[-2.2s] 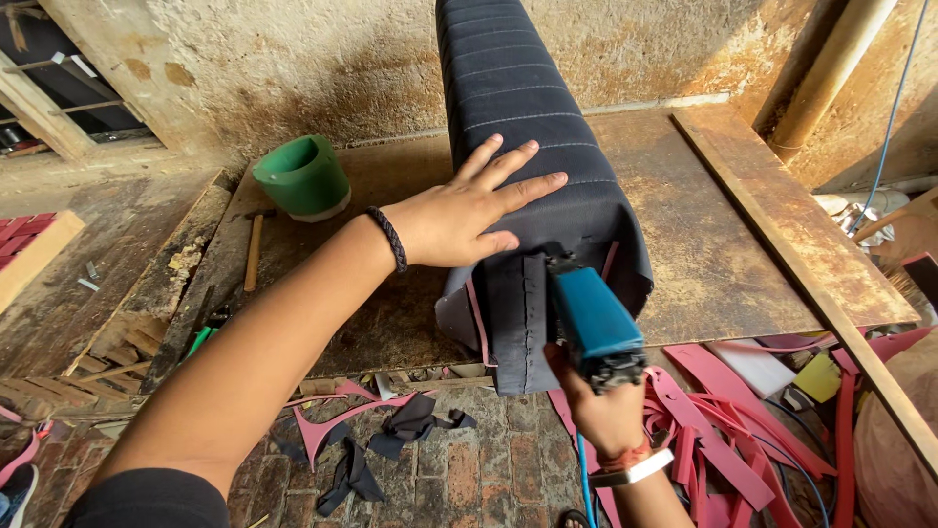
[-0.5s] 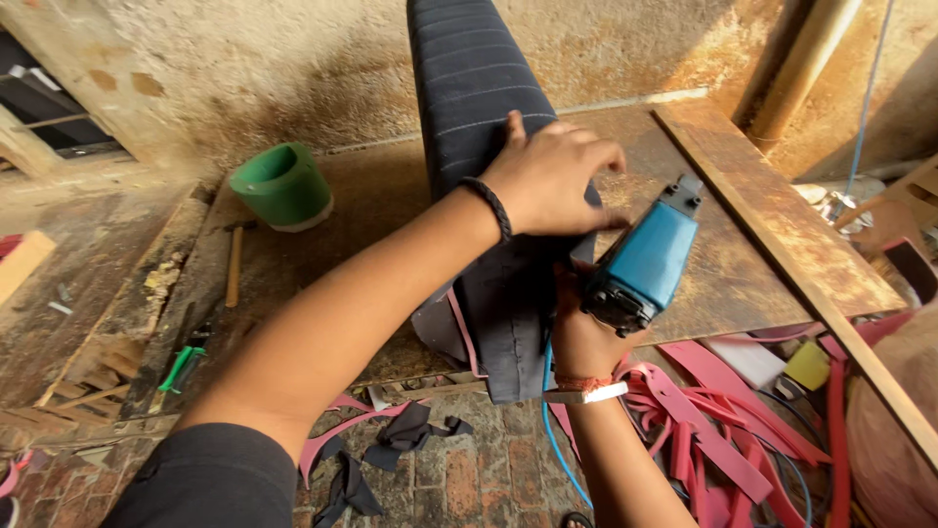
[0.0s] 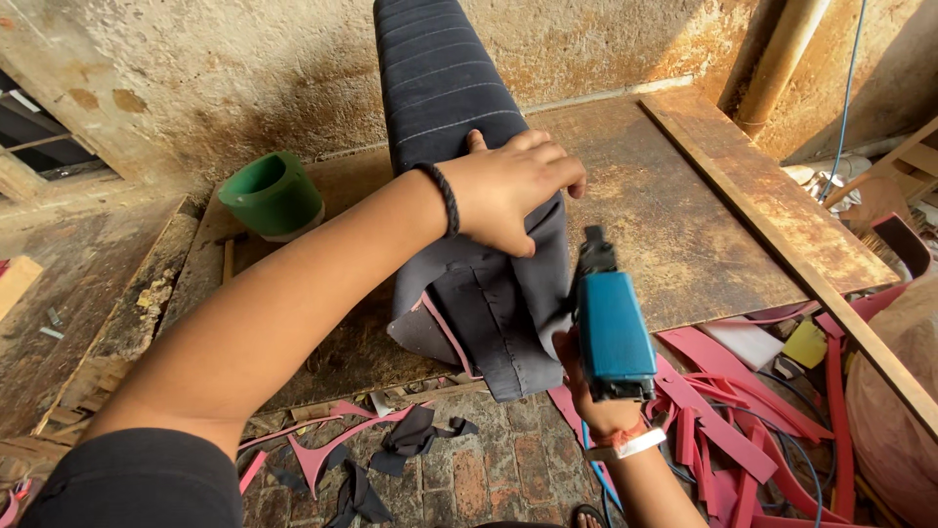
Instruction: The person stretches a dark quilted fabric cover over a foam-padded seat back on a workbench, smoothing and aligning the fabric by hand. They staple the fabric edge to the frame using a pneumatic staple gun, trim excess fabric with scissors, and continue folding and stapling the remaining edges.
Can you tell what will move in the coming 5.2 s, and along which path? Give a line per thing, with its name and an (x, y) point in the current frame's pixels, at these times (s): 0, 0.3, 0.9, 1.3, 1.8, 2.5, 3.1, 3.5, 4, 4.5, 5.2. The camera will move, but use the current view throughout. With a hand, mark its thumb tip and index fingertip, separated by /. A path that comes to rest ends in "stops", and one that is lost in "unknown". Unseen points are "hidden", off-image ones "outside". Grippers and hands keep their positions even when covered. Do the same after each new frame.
dark quilted padded seat back: (462, 154) (477, 151) (491, 153) (443, 174) (389, 260) (435, 248) (456, 226) (460, 268) (440, 290) (426, 291) (428, 298)
blue pneumatic staple gun: (611, 326) (581, 334) (616, 333) (610, 296) (563, 331) (646, 316) (539, 227) (537, 305) (575, 355) (625, 347) (618, 395)
left hand: (520, 251)/(571, 195) (528, 260)/(610, 201) (543, 261)/(638, 196) (491, 260)/(516, 224) (235, 332)/(273, 328) (344, 340)/(340, 344) (434, 337)/(474, 357) (426, 429)/(463, 429) (476, 384)/(444, 353) (571, 349)/(569, 312) (544, 378)/(568, 343)
right hand: (554, 334)/(564, 336) (548, 350)/(568, 329) (582, 351)/(598, 323) (580, 331)/(591, 329) (540, 356)/(568, 339) (610, 324)/(616, 333) (556, 252)/(561, 216) (558, 321)/(556, 293) (582, 391)/(596, 361) (589, 347)/(594, 349) (592, 395)/(592, 400)

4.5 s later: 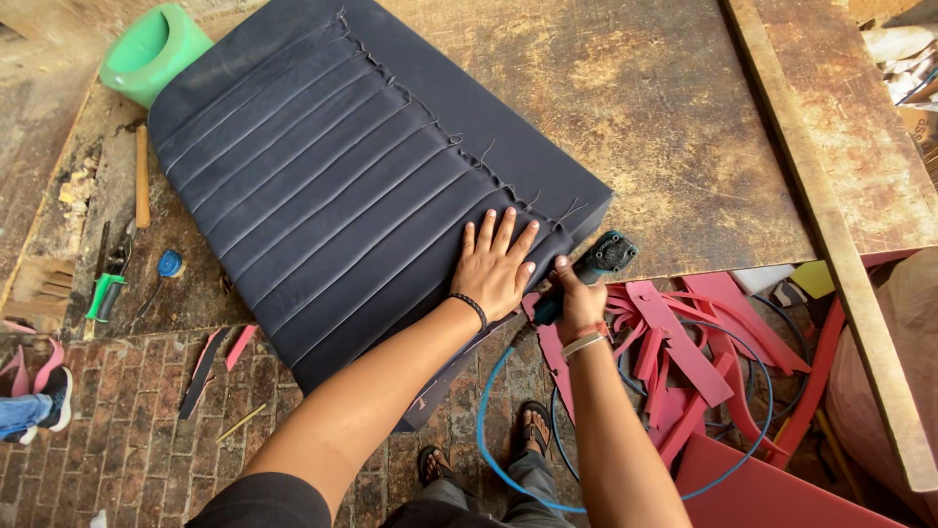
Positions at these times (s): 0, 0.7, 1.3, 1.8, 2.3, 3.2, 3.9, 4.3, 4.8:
dark quilted padded seat back: (359, 191) (360, 199) (358, 203) (362, 208) (370, 207) (377, 209) (374, 214) (379, 212) (394, 208)
blue pneumatic staple gun: (601, 260) (582, 311) (538, 308) (536, 322) (540, 325) (513, 349) (479, 364) (475, 376) (471, 385)
left hand: (530, 264)/(533, 221) (498, 292)/(532, 254) (496, 279)/(530, 233) (460, 296)/(466, 253) (466, 310)/(489, 258) (431, 328)/(440, 284) (433, 344)/(448, 283) (417, 351)/(434, 304) (405, 360)/(420, 315)
right hand: (558, 258)/(566, 259) (553, 309)/(553, 314) (512, 325)/(506, 312) (509, 331)/(509, 336) (511, 344)/(503, 328) (486, 364)/(484, 363) (455, 387)/(449, 373) (450, 399)/(445, 379) (441, 405)/(436, 385)

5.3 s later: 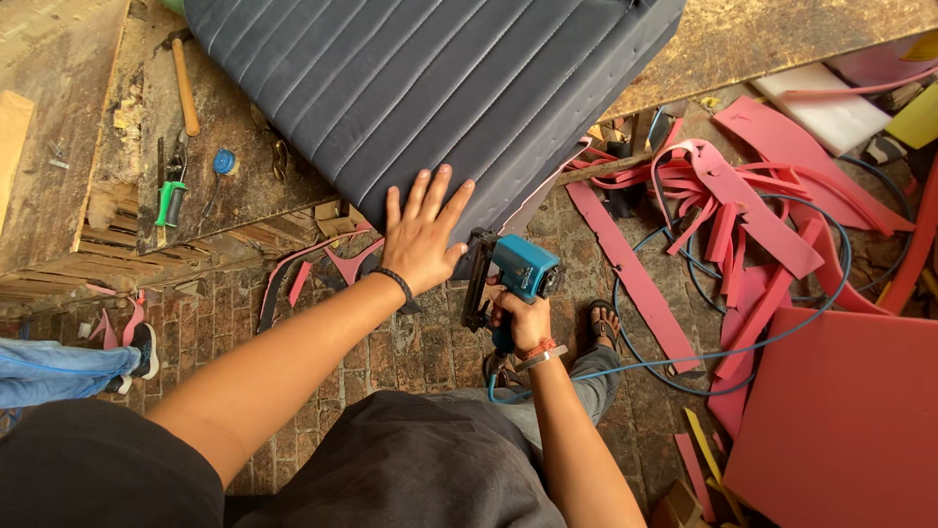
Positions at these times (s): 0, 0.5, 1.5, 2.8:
dark quilted padded seat back: (428, 47) (425, 43) (410, 39) (402, 45)
blue pneumatic staple gun: (519, 267) (520, 269) (664, 185) (726, 10)
left hand: (461, 247)/(471, 180) (463, 243)/(477, 181) (500, 240)/(476, 191) (599, 84)/(579, 44)
right hand: (496, 291)/(491, 279) (489, 290)/(485, 274) (637, 223)/(641, 215) (737, 58)/outside

